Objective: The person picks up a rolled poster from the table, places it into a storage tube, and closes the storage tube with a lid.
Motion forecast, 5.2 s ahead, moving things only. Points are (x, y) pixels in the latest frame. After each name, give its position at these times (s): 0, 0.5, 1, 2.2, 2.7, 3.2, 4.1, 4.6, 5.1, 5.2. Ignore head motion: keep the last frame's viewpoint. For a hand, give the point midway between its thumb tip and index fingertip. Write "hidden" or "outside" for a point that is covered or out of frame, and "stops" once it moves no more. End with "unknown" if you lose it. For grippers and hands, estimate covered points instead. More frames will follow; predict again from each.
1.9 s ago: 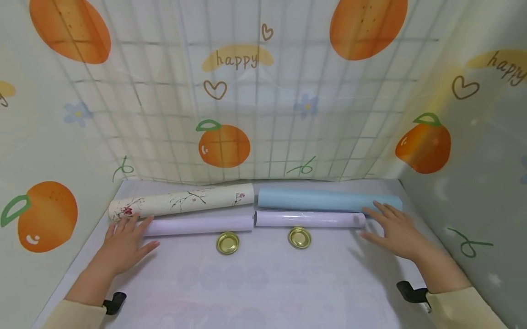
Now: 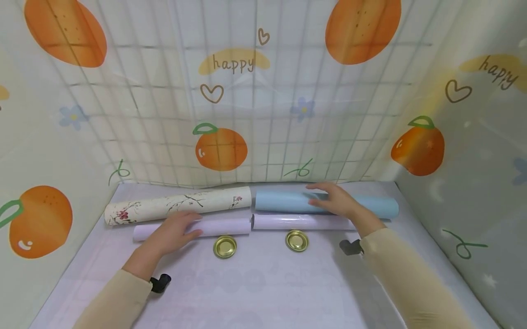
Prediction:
rolled lavender poster: (193, 228) (193, 228) (193, 228) (191, 229) (189, 226) (188, 219) (188, 209) (191, 214) (196, 215) (197, 216)
light blue storage tube: (326, 204) (326, 204) (326, 203) (330, 200) (337, 199) (336, 205) (333, 214) (332, 221) stops
left hand: (221, 221) (225, 221) (226, 222) (225, 222) (222, 219) (220, 212) (219, 205) (224, 209) (228, 210) (229, 211)
right hand: (322, 193) (317, 196) (313, 197) (316, 192) (321, 193) (322, 198) (321, 207) (317, 214) stops

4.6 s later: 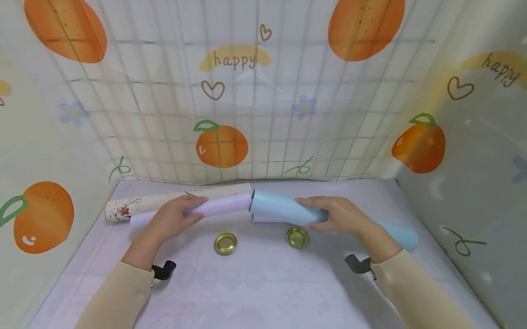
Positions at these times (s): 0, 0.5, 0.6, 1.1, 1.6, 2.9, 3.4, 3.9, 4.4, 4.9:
rolled lavender poster: (192, 211) (197, 212) (198, 213) (201, 214) (201, 214) (211, 215) (212, 216) (215, 217) stops
light blue storage tube: (333, 218) (330, 220) (330, 220) (327, 222) (328, 221) (323, 221) (323, 223) stops
left hand: (225, 206) (229, 207) (230, 208) (233, 210) (234, 209) (245, 212) stops
right hand: (318, 212) (316, 214) (315, 215) (314, 215) (313, 214) (306, 215) (305, 217) stops

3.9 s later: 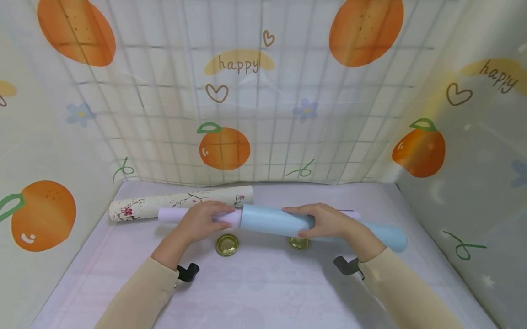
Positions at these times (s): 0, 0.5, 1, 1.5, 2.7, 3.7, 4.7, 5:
rolled lavender poster: (217, 218) (219, 217) (220, 218) (222, 215) (225, 217) stops
left hand: (251, 216) (252, 216) (251, 215) (242, 211) (216, 212) (239, 216) (243, 215) (234, 211)

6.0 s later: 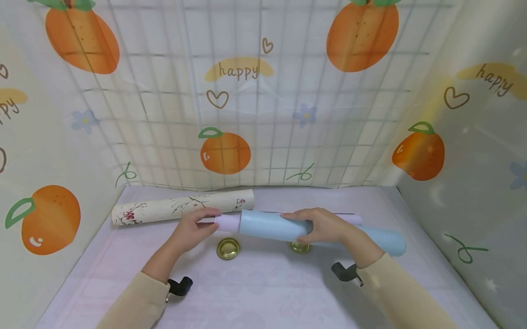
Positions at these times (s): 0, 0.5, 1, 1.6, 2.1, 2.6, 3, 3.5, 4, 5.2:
light blue storage tube: (323, 231) (321, 232) (321, 232) (321, 232) (323, 233) (326, 234) (330, 232) stops
left hand: (239, 218) (250, 222) (252, 222) (256, 223) (252, 225) (243, 228) (242, 233) (243, 239) (246, 244) (246, 243)

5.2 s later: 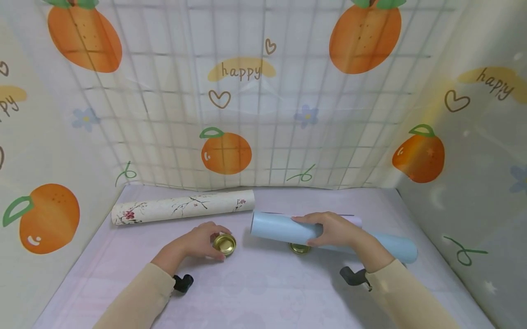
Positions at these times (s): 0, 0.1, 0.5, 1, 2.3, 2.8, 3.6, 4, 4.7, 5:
round gold lid: (224, 244) (224, 243) (225, 237) (228, 231) (240, 222) (242, 222) (244, 224) stops
left hand: (247, 243) (246, 242) (247, 236) (249, 228) (259, 218) (262, 218) (263, 220) stops

